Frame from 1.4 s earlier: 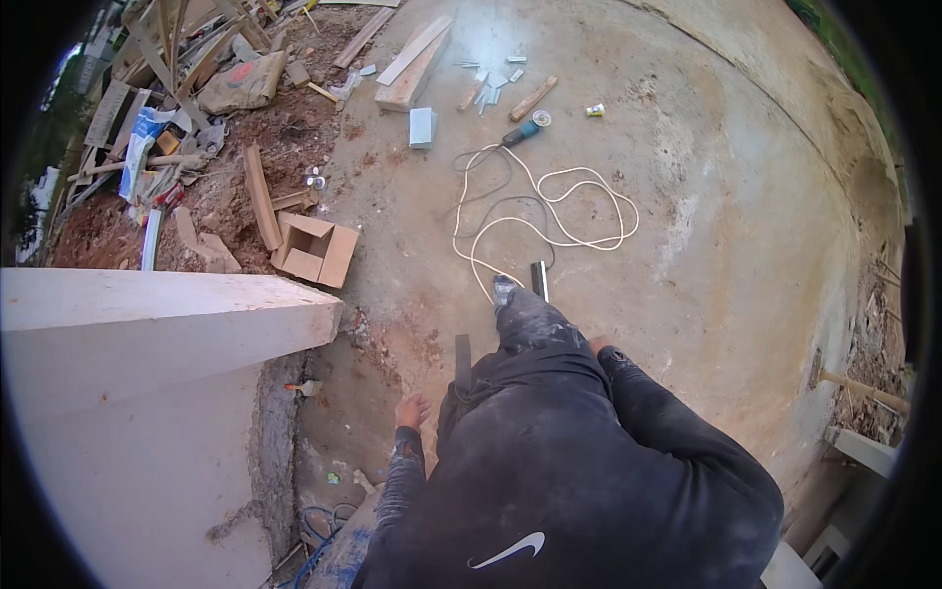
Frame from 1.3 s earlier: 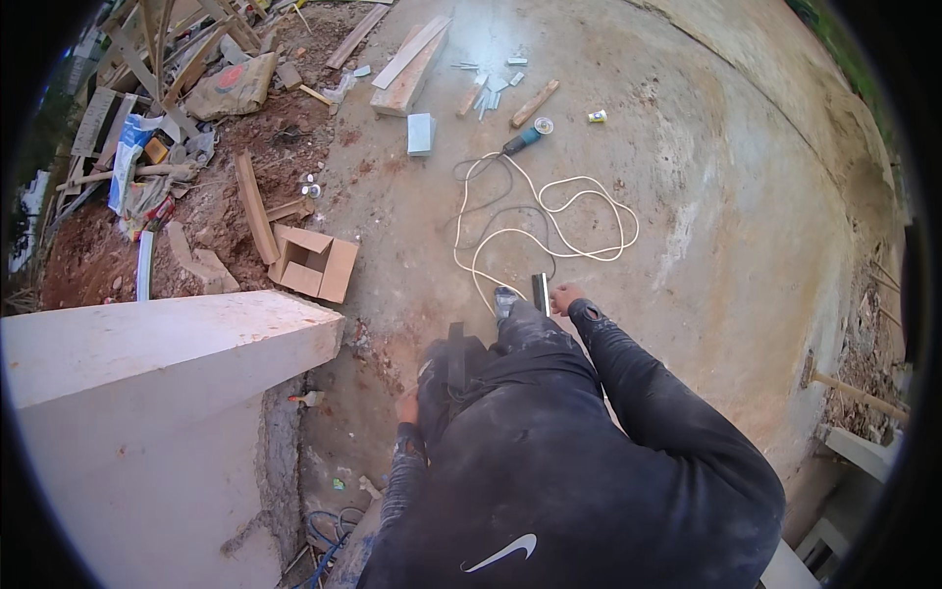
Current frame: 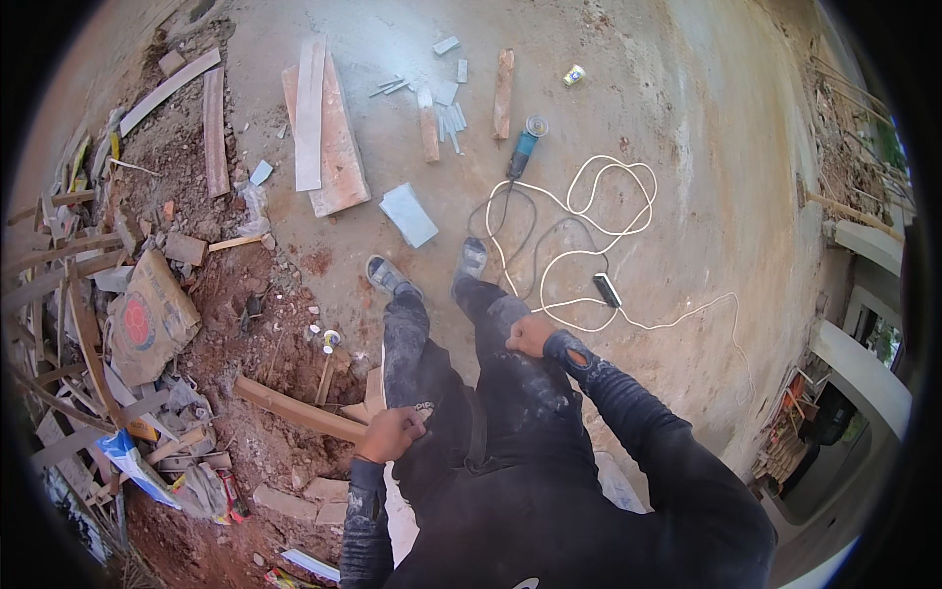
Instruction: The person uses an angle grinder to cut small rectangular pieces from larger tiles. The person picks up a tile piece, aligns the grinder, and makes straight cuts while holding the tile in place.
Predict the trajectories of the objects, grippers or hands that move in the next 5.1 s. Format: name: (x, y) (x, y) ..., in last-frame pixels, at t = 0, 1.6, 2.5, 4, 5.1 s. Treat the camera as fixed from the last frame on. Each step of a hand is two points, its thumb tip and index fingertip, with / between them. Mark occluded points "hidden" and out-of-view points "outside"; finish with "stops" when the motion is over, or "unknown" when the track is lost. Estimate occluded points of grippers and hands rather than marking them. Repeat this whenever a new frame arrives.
left hand: (417, 426)/(415, 424) (392, 256)/(388, 230) (402, 258)/(401, 230) (395, 231)/(395, 235) (394, 227)/(395, 232)
right hand: (507, 343)/(517, 341) (433, 159)/(445, 135) (429, 159)/(443, 135) (443, 216)/(439, 210) (422, 233)/(428, 227)

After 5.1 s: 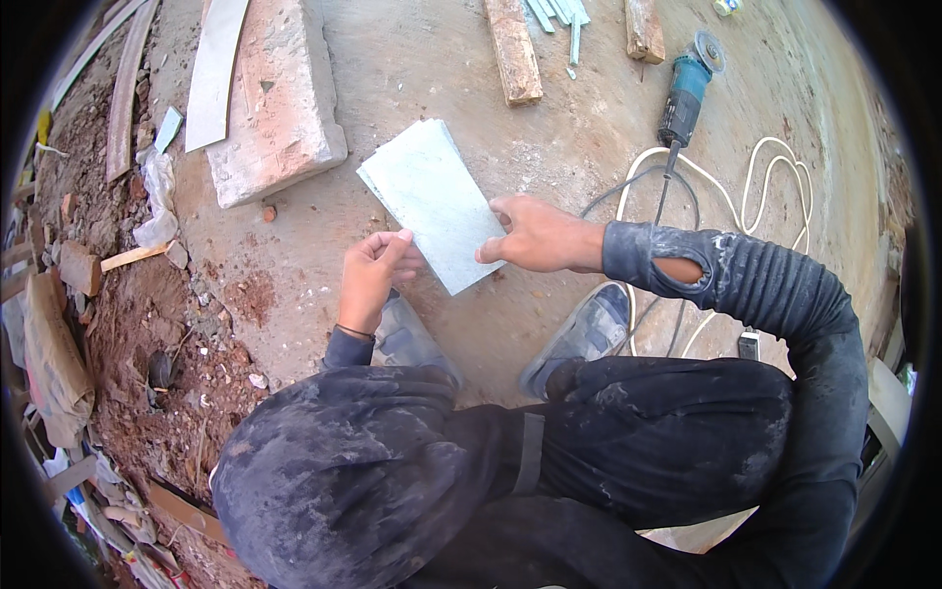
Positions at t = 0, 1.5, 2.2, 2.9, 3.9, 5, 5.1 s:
pale blue-grey rectangular tile: (434, 208) (469, 108) (476, 102) (483, 101) (387, 17) (535, 2) (580, 15)
left hand: (406, 232)/(410, 244) (392, 142)/(387, 120) (367, 134)/(398, 127) (371, 134)/(400, 135) (372, 59)/(366, 23) (380, 94)/(380, 78) (379, 76)/(382, 73)
right hand: (482, 255)/(493, 238) (518, 92)/(494, 86) (531, 57)/(507, 66) (534, 48)/(510, 62) outside outside outside

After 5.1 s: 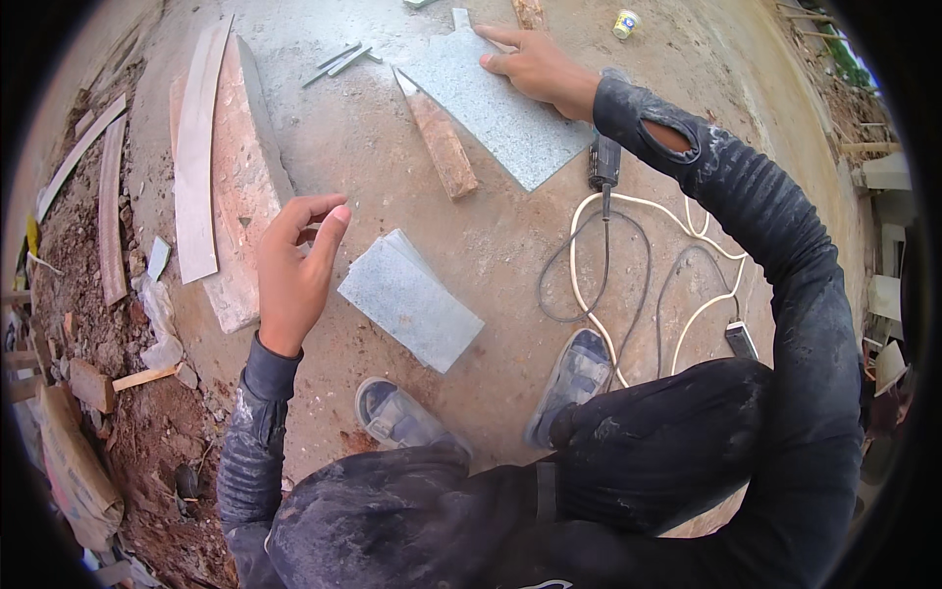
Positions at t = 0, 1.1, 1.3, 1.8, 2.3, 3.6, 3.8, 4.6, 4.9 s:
teal angle grinder: (606, 144) (606, 144) (606, 144) (621, 122) (641, 144) (615, 151) (613, 158) (466, 192) (460, 198)
pale blue-grey rectangular tile: (493, 106) (438, 143) (438, 142) (450, 136) (450, 136) (450, 136) (450, 136) (442, 136) (442, 136)
left hand: (341, 212)/(342, 206) (425, 170)/(421, 174) (423, 169)/(417, 170) (483, 169)/(459, 149) (588, 241)/(572, 234) (606, 240)/(593, 223) (560, 239)/(549, 237) (412, 204)/(422, 200) (412, 205)/(422, 200)
right hand: (479, 65)/(476, 38) (444, 113)/(453, 103) (443, 113)/(456, 102) (579, 147)/(627, 140) (611, 167)/(603, 160) (581, 190)/(585, 179) (582, 199)/(585, 186) (444, 246)/(465, 213) (436, 255)/(457, 212)

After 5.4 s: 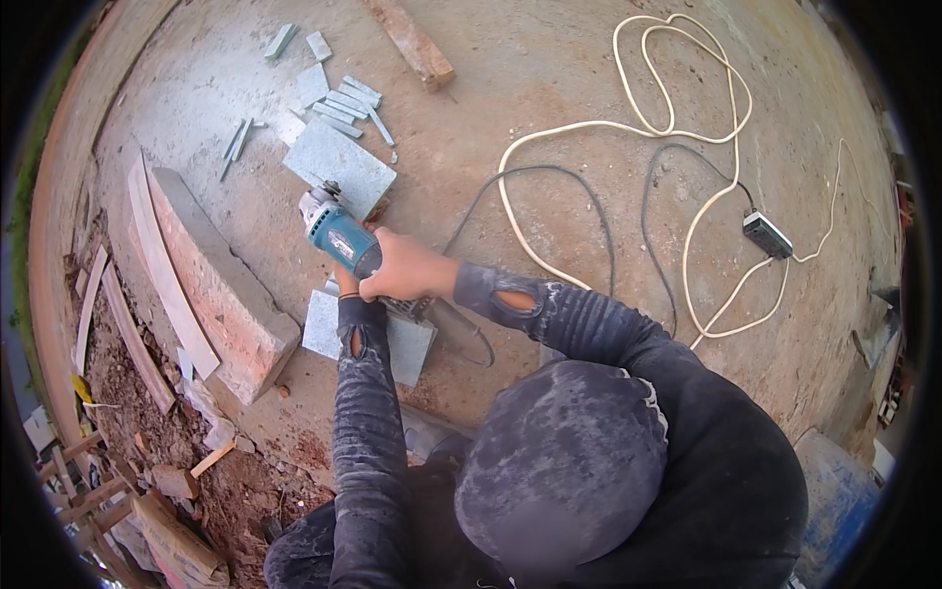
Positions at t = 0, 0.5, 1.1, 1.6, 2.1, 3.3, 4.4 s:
teal angle grinder: (346, 243) (331, 228) (336, 218) (340, 227) (335, 208) (362, 209) (370, 179)
left hand: (348, 232)/(358, 221) (352, 241)/(363, 230) (354, 237)/(361, 225) (355, 243)/(362, 236) (349, 236)/(358, 226) (355, 231)/(361, 219) (353, 204)/(349, 207)
right hand: (369, 297)/(384, 240) (346, 275)/(368, 232) (364, 261)/(375, 225) (357, 275)/(377, 234) (362, 252)/(372, 214) (391, 256)/(395, 219) (404, 223)/(398, 193)

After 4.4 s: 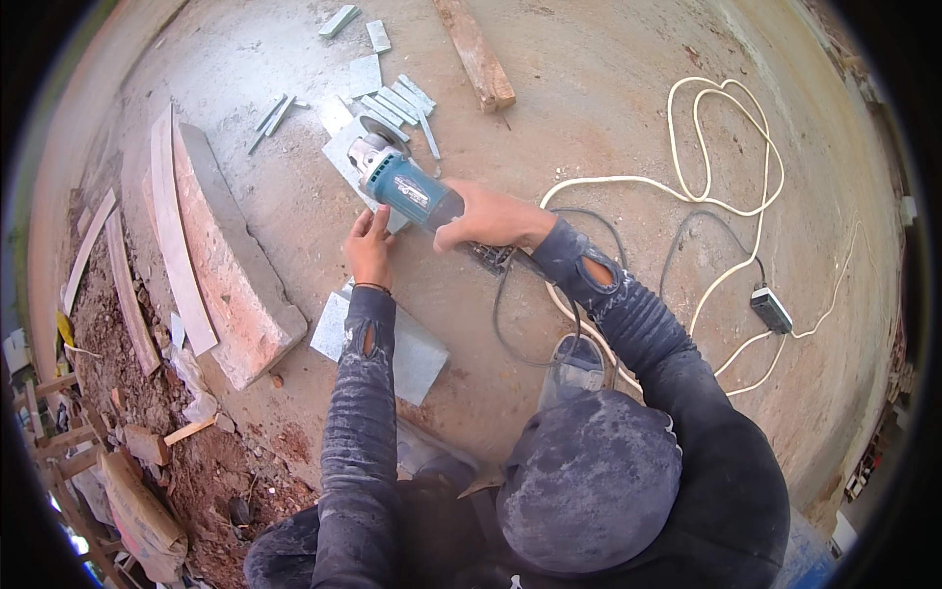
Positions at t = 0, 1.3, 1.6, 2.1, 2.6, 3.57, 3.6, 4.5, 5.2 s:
teal angle grinder: (414, 193) (515, 195) (498, 204) (493, 202) (506, 204) (510, 200) (510, 199) (534, 189) (556, 187)
pale blue-grey rectangular tile: (362, 172) (210, 301) (198, 316) stops
pale blue-grey rectangular tile: (400, 353) (400, 353) (400, 353) (384, 341) (382, 339) (374, 339) (373, 338) (340, 240) (377, 179)
left hand: (384, 209)/(378, 210) (215, 329)/(213, 332) (199, 344)/(193, 348) (339, 345)/(320, 337) (323, 336)/(315, 338) (324, 323)/(311, 330) (333, 319)/(314, 331) (295, 235)/(335, 203) (347, 188)/(353, 182)
right hand: (442, 246)/(437, 212) (533, 255)/(525, 221) (514, 260)/(510, 228) (502, 249)/(500, 222) (511, 252)/(511, 227) (514, 249)/(514, 222) (516, 247)/(516, 221) (539, 246)/(534, 206) (565, 246)/(554, 212)

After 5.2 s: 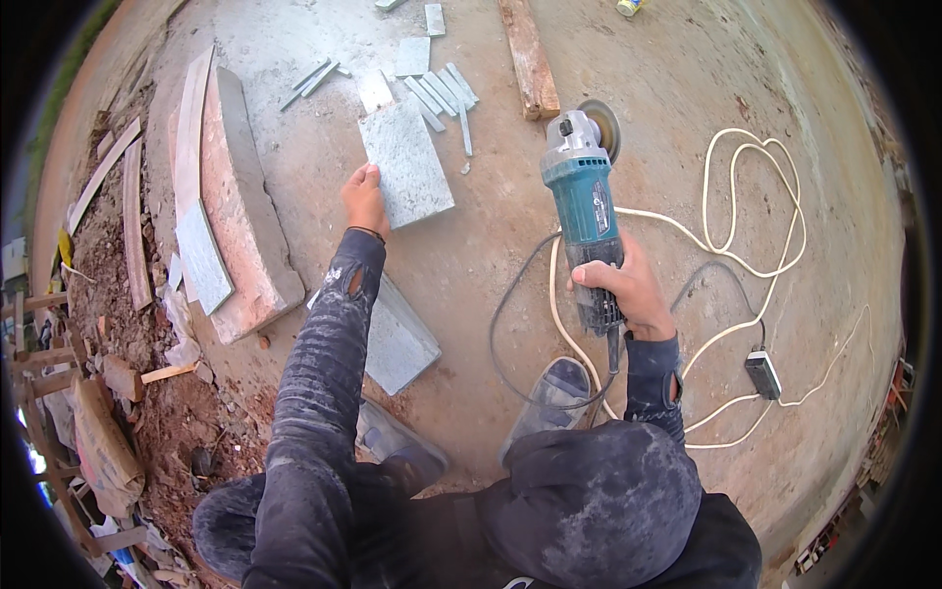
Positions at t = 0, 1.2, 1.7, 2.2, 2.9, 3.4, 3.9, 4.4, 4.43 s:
teal angle grinder: (586, 212) (395, 220) (390, 236) (392, 236) (387, 205) (403, 229) (394, 198) (410, 222) (406, 217)
left hand: (374, 164)/(381, 159) (392, 222)/(398, 212) (385, 215)/(394, 212) (390, 215)/(396, 211) (393, 223)/(401, 211) stops
right hand: (582, 273)/(578, 236) (402, 276)/(424, 237) (393, 295)/(421, 255) (396, 296)/(419, 262) (401, 261)/(419, 224) (408, 289)/(431, 250) (407, 252)/(426, 216) (412, 281)/(432, 245) (408, 275)/(430, 240)

